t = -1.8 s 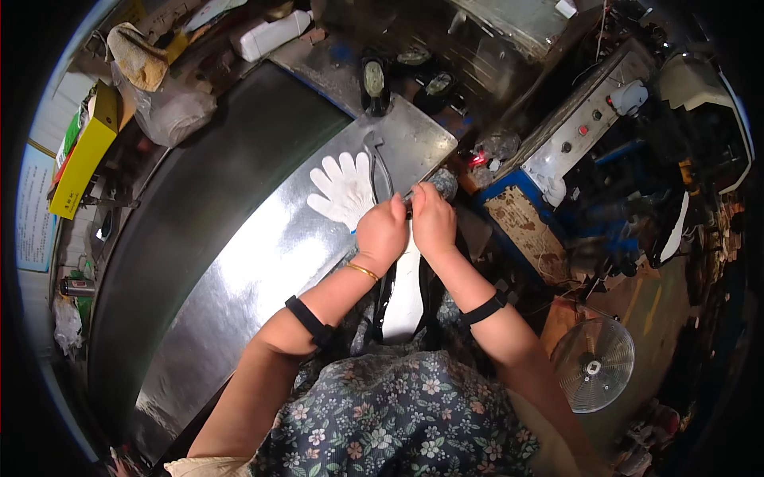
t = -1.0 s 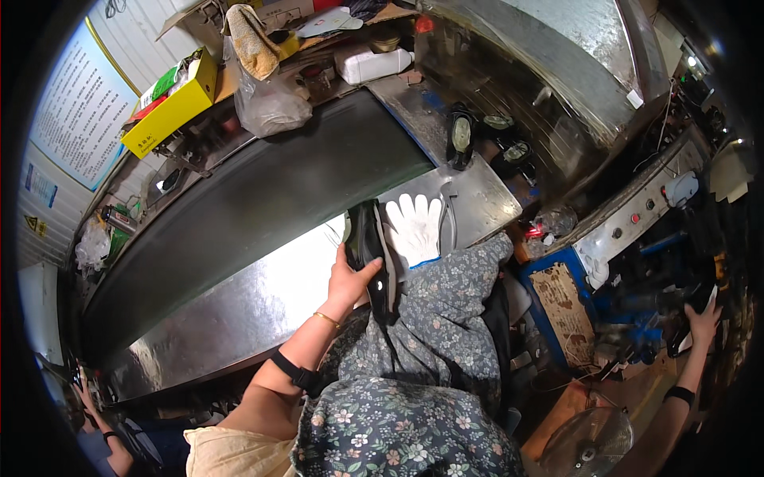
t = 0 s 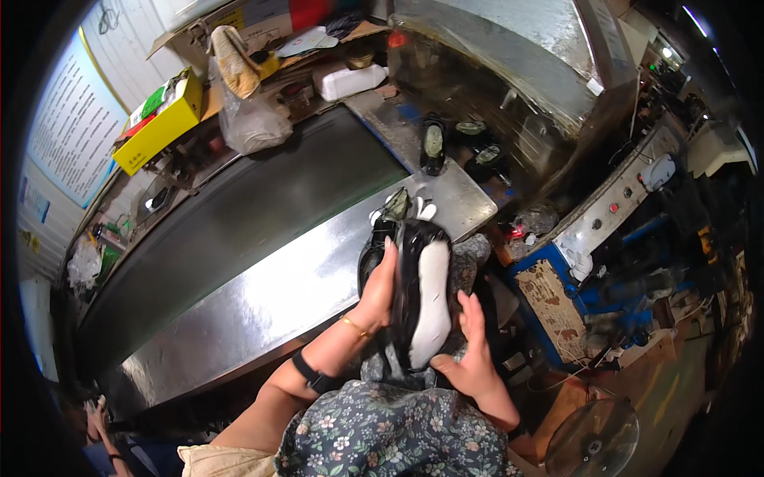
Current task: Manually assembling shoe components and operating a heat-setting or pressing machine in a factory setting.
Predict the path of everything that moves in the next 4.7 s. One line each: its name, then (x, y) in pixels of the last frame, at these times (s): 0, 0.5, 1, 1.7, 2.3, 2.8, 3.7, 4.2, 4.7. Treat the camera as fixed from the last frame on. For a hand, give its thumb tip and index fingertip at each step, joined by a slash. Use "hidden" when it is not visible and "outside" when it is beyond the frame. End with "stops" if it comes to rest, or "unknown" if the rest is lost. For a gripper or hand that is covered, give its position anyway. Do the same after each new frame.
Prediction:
black leather shoe with white bottom: (380, 238) (380, 238) (380, 238) (380, 238) (390, 241) (630, 270) (691, 278) (695, 270) (702, 254)
black leather shoe with white bottom: (423, 292) (499, 341) (519, 260) (491, 148) stops
left hand: (393, 245)/(423, 256) (471, 345)/(476, 322) (336, 232)/(327, 218) (342, 243)/(335, 228) (390, 239)/(393, 237) (438, 341)/(445, 329) (430, 333)/(432, 328) stops
right hand: (437, 355)/(475, 296) (504, 348)/(490, 329) (541, 289)/(537, 279) (483, 194)/(493, 186) (421, 296)/(432, 263) (614, 328)/(645, 290) (662, 293)/(686, 281) (668, 282)/(687, 272) (679, 264)/(695, 254)

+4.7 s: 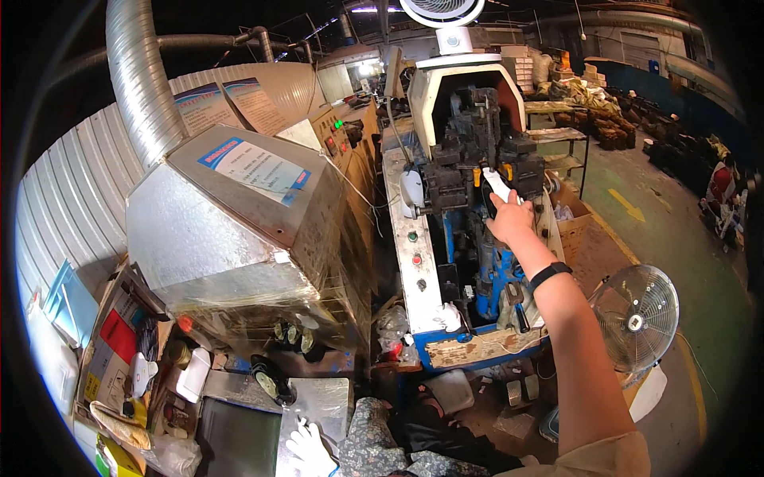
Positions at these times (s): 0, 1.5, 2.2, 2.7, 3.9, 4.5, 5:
black leather shoe with white bottom: (497, 188) (494, 173) (501, 169) (504, 184) (485, 267) (436, 471) (358, 387)
left hand: outside outside outside outside (358, 449)/(358, 438) (415, 453)/(412, 458) (315, 461)/(300, 452)
right hand: (492, 224)/(494, 196) (503, 188)/(502, 163) (501, 183)/(502, 160) (510, 208)/(506, 178) (498, 326)/(509, 291) (438, 463)/(419, 453) (386, 388)/(378, 380)

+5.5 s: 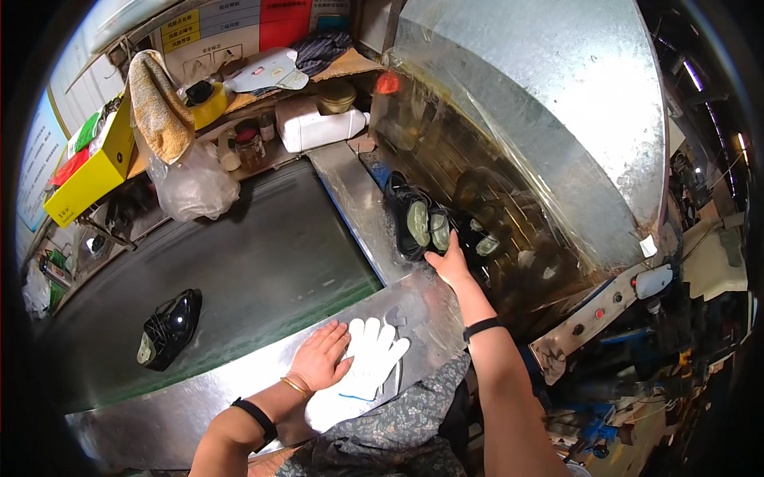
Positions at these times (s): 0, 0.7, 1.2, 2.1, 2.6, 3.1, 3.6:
black leather shoe with white bottom: (409, 217) (409, 210) (414, 210) (435, 206) (450, 181) (431, 172) hidden
left hand: (349, 359)/(347, 336) (347, 364)/(345, 341) (345, 367)/(343, 344) (349, 368)/(347, 345) (348, 367)/(346, 345) (346, 374)/(344, 351) (353, 365)/(351, 340)
right hand: (426, 255)/(456, 230) (413, 232)/(428, 203) (422, 196)/(431, 190) (428, 218)/(457, 199) (454, 187)/(458, 174) (423, 176)/(439, 164) (427, 282)/(425, 274)

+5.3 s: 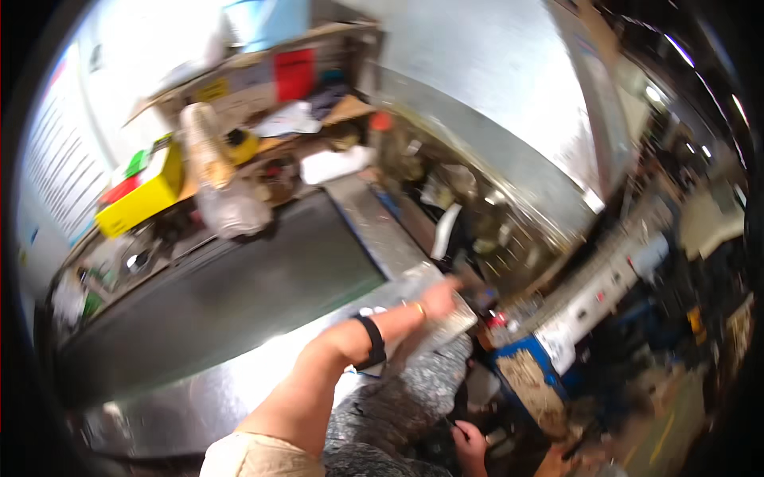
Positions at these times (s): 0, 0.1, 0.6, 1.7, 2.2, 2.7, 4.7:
black leather shoe with white bottom: (450, 236) (450, 236) (450, 236) (430, 237) (452, 238) (417, 291) hidden
left hand: (455, 304)/(454, 284) (425, 344)/(430, 325) (317, 376)/(314, 358) (393, 339)/(390, 318) (412, 336)/(410, 314) (400, 339)/(393, 315) (349, 275)/(345, 266)
right hand: (454, 431)/(457, 425) (444, 433)/(446, 425) (427, 425)/(429, 420) (423, 259)/(438, 255) (447, 255)/(451, 254) (449, 344)/(451, 305) (364, 336)/(367, 307)

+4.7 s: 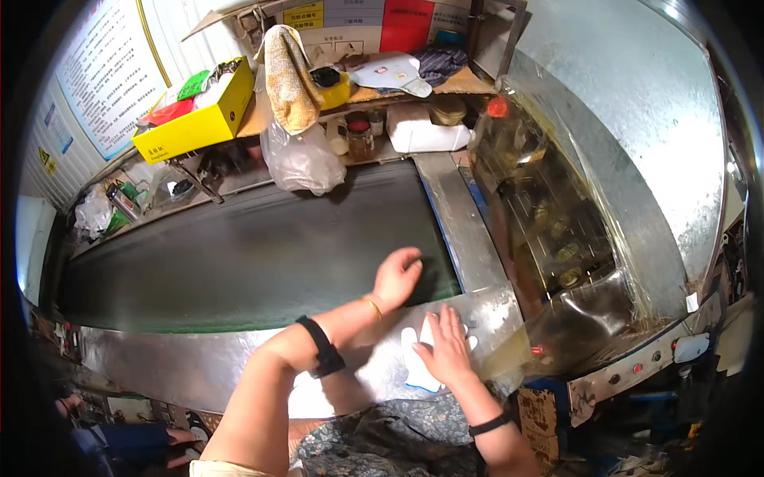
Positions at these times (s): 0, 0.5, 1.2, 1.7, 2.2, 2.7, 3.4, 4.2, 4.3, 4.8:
glass jar of tea: (361, 138) (350, 139) (414, 187) (419, 329) (422, 344) stops
red jar lid: (358, 125) (350, 128) (412, 168) (414, 318) (424, 340) stops
cream water bottle: (338, 138) (338, 138) (338, 138) (338, 138) (338, 138) (345, 141) (352, 172) outside outside outside
cream flip-top bottle lid with straw: hidden hidden (348, 127) (348, 127) (348, 127) (348, 131) (362, 154) outside stops
left hand: (423, 272)/(420, 259) (361, 140)/(324, 128) (415, 193)/(398, 156) (406, 345)/(376, 267) (398, 371)/(402, 302) (351, 139)/(328, 138) (333, 167)/(336, 169) (383, 457)/(366, 421) (385, 467)/(367, 430) outside
right hand: (418, 345)/(432, 314) (378, 354)/(389, 324) (377, 352)/(388, 322) (429, 311)/(431, 292) (474, 307)/(487, 288) (475, 321)/(491, 296) (470, 313)/(484, 291) (341, 468)/(404, 427) (347, 472)/(399, 438) outside/(403, 445)

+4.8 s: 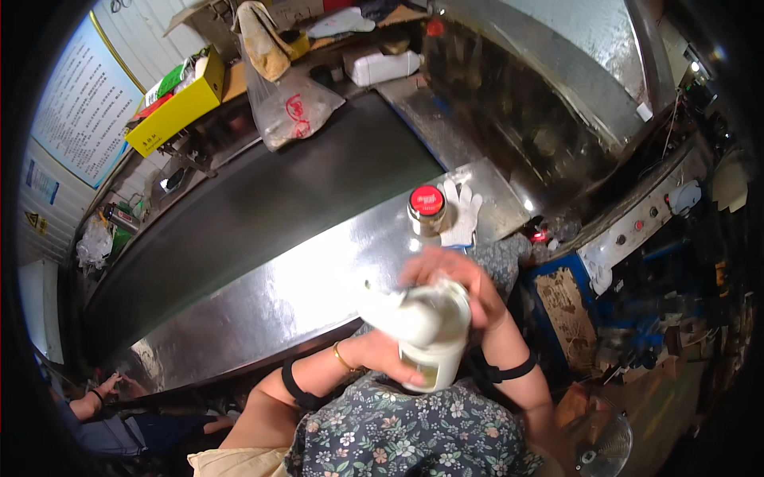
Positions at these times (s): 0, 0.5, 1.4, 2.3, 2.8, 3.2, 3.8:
cream water bottle: (427, 355) (426, 349) (361, 270) (247, 213) (249, 248) (323, 276) (356, 252)
cream flip-top bottle lid with straw: (420, 310) (443, 306) (499, 191) (545, 275) (539, 274) (530, 246) (390, 295)
left hand: (419, 391)/(447, 337) (423, 377)/(450, 324) (374, 288)/(357, 255) (235, 214)/(244, 193) (255, 270)/(241, 244) (346, 292)/(322, 265) (383, 335)/(361, 280)
right hand: (460, 320)/(431, 271) (461, 352)/(441, 244) (507, 195)/(496, 195) (543, 287)/(539, 273) (538, 287)/(535, 270) (526, 265)/(533, 241) (398, 341)/(409, 272)

